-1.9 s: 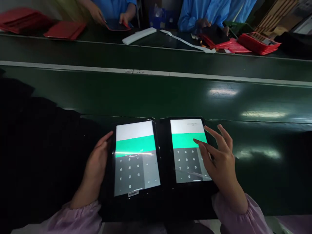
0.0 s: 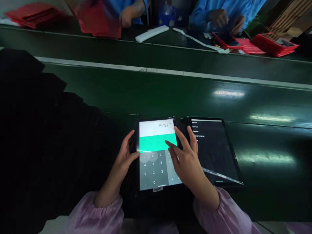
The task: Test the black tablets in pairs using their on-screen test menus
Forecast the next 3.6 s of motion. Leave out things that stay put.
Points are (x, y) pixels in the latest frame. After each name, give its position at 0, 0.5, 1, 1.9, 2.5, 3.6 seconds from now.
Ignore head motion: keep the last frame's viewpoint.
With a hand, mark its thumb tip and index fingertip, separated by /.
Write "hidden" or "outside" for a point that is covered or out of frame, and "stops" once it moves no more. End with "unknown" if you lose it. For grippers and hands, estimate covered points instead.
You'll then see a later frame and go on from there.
left hand: (139, 148)/(134, 131) (134, 141)/(133, 131) (140, 129)/(135, 119) (132, 132)/(131, 121) (139, 133)/(131, 120) (132, 129)/(132, 120)
right hand: (171, 146)/(163, 142) (204, 135)/(196, 130) (235, 139)/(225, 145) (209, 146)/(198, 145) (219, 134)/(207, 130) (212, 135)/(202, 128)

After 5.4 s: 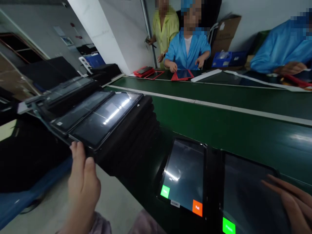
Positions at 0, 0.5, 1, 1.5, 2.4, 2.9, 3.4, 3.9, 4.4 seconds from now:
black foam tray with two tablets: (97, 117) (97, 115) (138, 153) (210, 196) (216, 197) (222, 198) (211, 192) (216, 183) (216, 183)
left hand: (95, 152)/(78, 135) (134, 187)/(142, 171) unknown
right hand: (277, 192)/(256, 182) (135, 119)/(136, 137) (207, 159)/(201, 169) unknown

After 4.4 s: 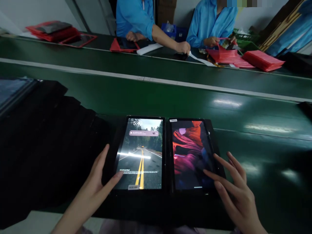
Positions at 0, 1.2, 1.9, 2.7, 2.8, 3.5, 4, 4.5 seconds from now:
left hand: (115, 166)/(102, 145) (131, 175)/(109, 146) (112, 164)/(99, 148) (114, 173)/(108, 149) (113, 172)/(104, 147) (113, 171)/(102, 146) (112, 153)/(107, 137) (107, 141)/(110, 139)
right hand: (218, 180)/(203, 170) (210, 186)/(197, 186) (207, 181)/(193, 176) (197, 181)/(184, 178) (201, 180)/(187, 176) (210, 172)/(196, 167) (206, 142)/(199, 141) (205, 144)/(197, 144)

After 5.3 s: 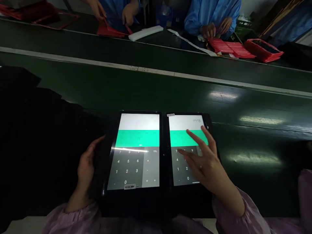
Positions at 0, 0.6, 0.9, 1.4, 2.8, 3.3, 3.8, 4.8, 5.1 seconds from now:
left hand: (96, 141)/(106, 137) (97, 139)/(106, 138) (101, 125)/(112, 124) (107, 128)/(113, 120) (117, 140)/(112, 118) (115, 135)/(112, 119) (119, 123)/(116, 110) (118, 120)/(120, 110) (117, 120)/(120, 111)
right hand: (188, 153)/(179, 150) (206, 141)/(196, 138) (203, 142)/(194, 138) (150, 145)/(143, 137) (155, 142)/(150, 138) (183, 132)/(178, 127) (211, 151)/(201, 140) (178, 157)/(169, 150) (188, 151)/(179, 147)

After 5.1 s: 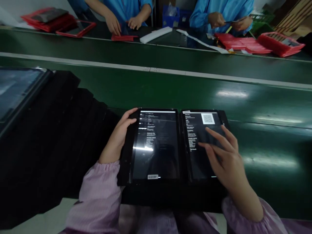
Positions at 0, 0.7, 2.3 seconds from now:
left hand: (137, 117)/(138, 108) (146, 122)/(139, 108) (139, 114)/(139, 108)
right hand: (206, 146)/(196, 143) (220, 140)/(208, 135) (208, 131)/(200, 126)

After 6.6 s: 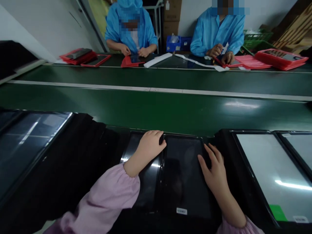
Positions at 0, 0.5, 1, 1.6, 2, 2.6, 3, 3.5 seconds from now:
black foam tray with two tablets: (163, 175) (159, 159) (156, 173) (158, 168) stops
left hand: (161, 138)/(163, 132) (161, 139)/(163, 135) (117, 143)/(122, 134) (121, 179)/(116, 156) (132, 190)/(125, 162) (116, 178)/(113, 163) (123, 183)/(115, 160) (125, 176)/(115, 157)
right hand: (199, 154)/(201, 144) (199, 154)/(202, 147) (211, 163)/(210, 155) (214, 175)/(210, 166) (208, 216)/(197, 210) (205, 195)/(193, 180) (202, 206)/(189, 203) (205, 194)/(194, 188)

